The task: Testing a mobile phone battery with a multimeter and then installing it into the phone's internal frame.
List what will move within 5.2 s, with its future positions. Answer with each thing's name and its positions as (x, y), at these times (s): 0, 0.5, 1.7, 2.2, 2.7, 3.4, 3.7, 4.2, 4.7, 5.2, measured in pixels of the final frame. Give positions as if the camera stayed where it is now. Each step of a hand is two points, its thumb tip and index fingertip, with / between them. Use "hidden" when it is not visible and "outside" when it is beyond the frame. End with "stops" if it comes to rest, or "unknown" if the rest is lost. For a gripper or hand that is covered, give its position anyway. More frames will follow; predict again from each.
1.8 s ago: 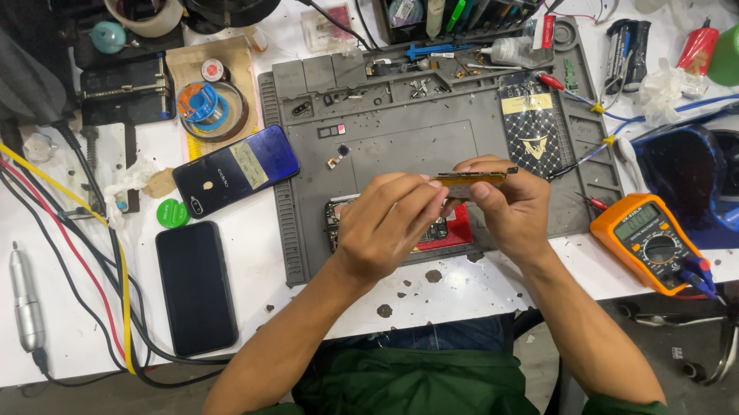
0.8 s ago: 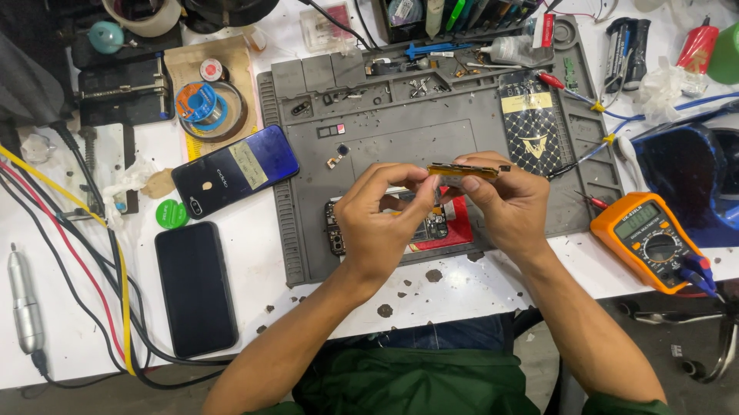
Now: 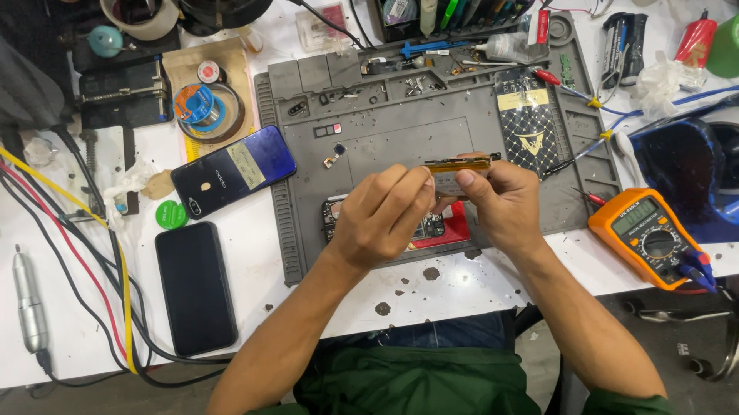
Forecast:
silver phone battery with yellow edges: (458, 176) (454, 175) (440, 176) (435, 176) (430, 181) (429, 196) (427, 205) (438, 202) (445, 200) (447, 194)
left hand: (435, 182)/(434, 184) (430, 175)/(435, 183) (427, 172)/(428, 172) (428, 173)/(428, 179) (434, 182)/(435, 186) (417, 172)/(418, 171) (415, 184)/(418, 178) (430, 187)/(430, 176) (433, 186)/(423, 161) (424, 191)/(430, 178)
right hand: (450, 175)/(444, 179) (452, 171)/(446, 167) (431, 181)/(427, 173) (428, 185)/(423, 173) (431, 186)/(424, 177) (430, 191)/(421, 182) (429, 203)/(423, 192) (437, 202)/(441, 184) (442, 202)/(457, 180) (440, 191)/(456, 172)

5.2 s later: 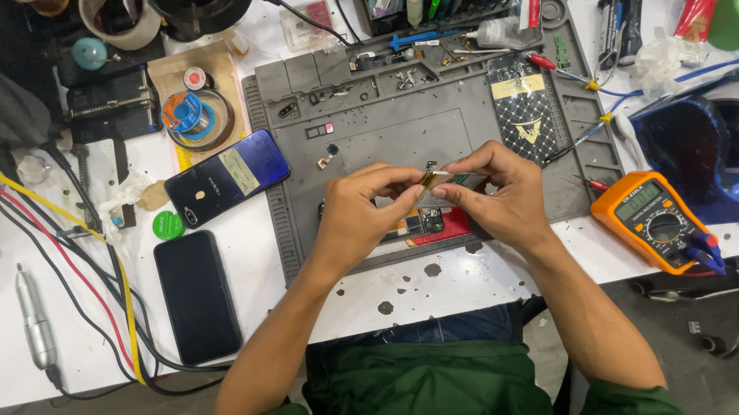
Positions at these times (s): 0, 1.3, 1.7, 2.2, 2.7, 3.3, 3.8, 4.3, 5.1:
silver phone battery with yellow edges: (443, 189) (455, 194) (460, 190) (460, 195) (457, 196) (456, 188) (469, 196) (463, 184) (473, 179)
left hand: (420, 187)/(425, 175) (428, 199)/(425, 180) (434, 189)/(431, 172) (433, 194)/(435, 181) (434, 202)/(431, 189) (426, 190)/(422, 176) (440, 218)/(441, 205) (439, 211)/(442, 199) (429, 199)/(438, 205)
right hand: (437, 186)/(452, 166) (437, 191)/(443, 166) (442, 182)/(444, 155) (438, 198)/(445, 174) (433, 200)/(442, 175) (435, 190)/(445, 168) (445, 211)/(461, 190) (448, 201)/(467, 194) (452, 197)/(462, 208)

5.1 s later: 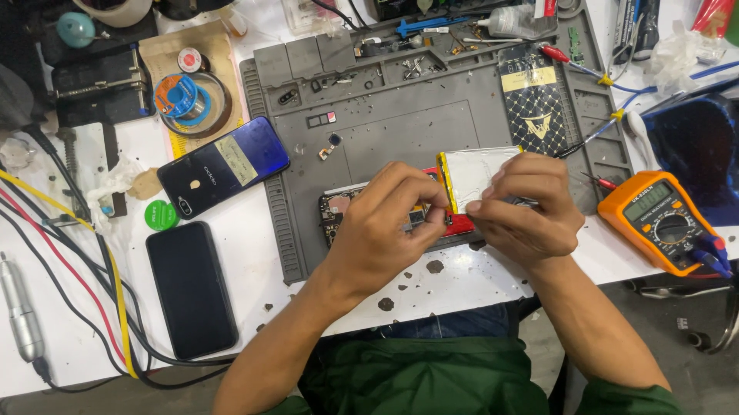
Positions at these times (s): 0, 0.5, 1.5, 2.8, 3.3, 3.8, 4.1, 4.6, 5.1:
silver phone battery with yellow edges: (483, 178) (489, 174) (493, 175) (485, 179) (483, 180) (477, 180) (481, 177) (500, 171) (501, 177)
left hand: (436, 198)/(446, 204) (436, 195)/(446, 198) (432, 193)/(440, 196) (436, 205)/(438, 201) (432, 196)/(438, 211) (419, 202)/(427, 201) (421, 203)/(426, 205) (449, 200)/(450, 200) (424, 193)/(433, 184)
right hand: (460, 195)/(470, 207) (462, 192)/(471, 205) (470, 197)/(465, 211) (457, 212)/(445, 216) (470, 207)/(460, 214) (473, 208)/(464, 214) (475, 207)/(464, 210) (464, 202)/(464, 205) (474, 210)/(476, 214)

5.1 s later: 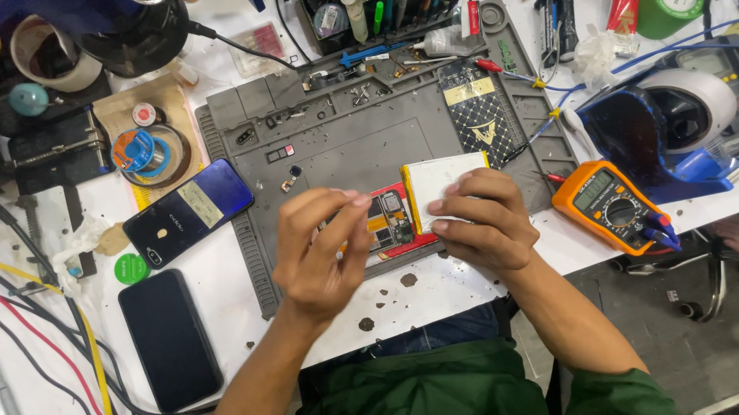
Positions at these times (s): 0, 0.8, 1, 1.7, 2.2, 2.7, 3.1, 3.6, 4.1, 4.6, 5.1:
silver phone battery with yellow edges: (447, 190) (445, 213) (438, 212) (433, 205) (427, 188) (408, 227) (391, 229) (374, 193) (354, 237) stops
left hand: (373, 216)/(380, 207) (402, 216)/(406, 217) (401, 215)/(406, 215) (402, 213)/(392, 214) (398, 206)/(390, 202) (356, 223)/(350, 198) (325, 229)/(330, 220) (303, 217)/(304, 200) (339, 288)/(333, 272) stops
right hand: (428, 224)/(430, 227) (419, 220)/(437, 214) (421, 215)/(430, 197) (427, 216)/(430, 202) (411, 193)/(413, 177) (393, 230)/(391, 188) (381, 233)/(378, 204) (377, 225)/(363, 179) (356, 263)/(339, 250) (363, 258)/(336, 247) (353, 262)/(364, 250)

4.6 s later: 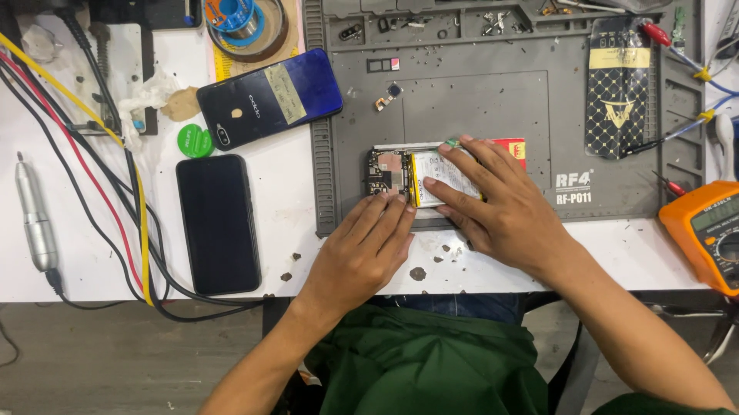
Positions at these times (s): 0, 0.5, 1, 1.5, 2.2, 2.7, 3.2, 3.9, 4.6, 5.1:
left hand: (409, 232)/(411, 208) (409, 233)/(411, 211) (411, 201)/(395, 157) (420, 212)/(418, 164) (418, 215)/(405, 164) (414, 215)/(397, 164) (414, 216)/(397, 163) (414, 217)/(405, 160) stops
right hand: (444, 206)/(426, 185) (438, 206)/(455, 197) (448, 209)/(444, 188) (448, 209)/(434, 178) (442, 209)/(445, 182) (425, 212)/(412, 173) (422, 212)/(415, 176) (422, 214)/(417, 180) (448, 164)/(446, 140) (454, 151)/(445, 146)

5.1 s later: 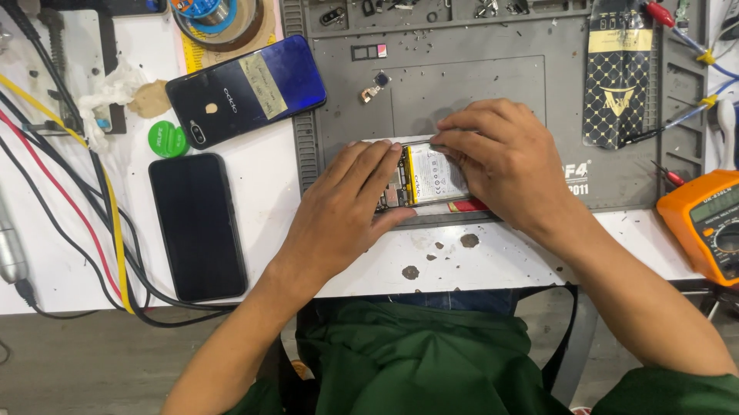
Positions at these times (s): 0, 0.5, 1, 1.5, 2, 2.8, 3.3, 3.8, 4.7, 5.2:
right hand: (449, 144)/(439, 138) (455, 129)/(441, 125) (442, 133)/(435, 127) (434, 148)/(433, 133) stops

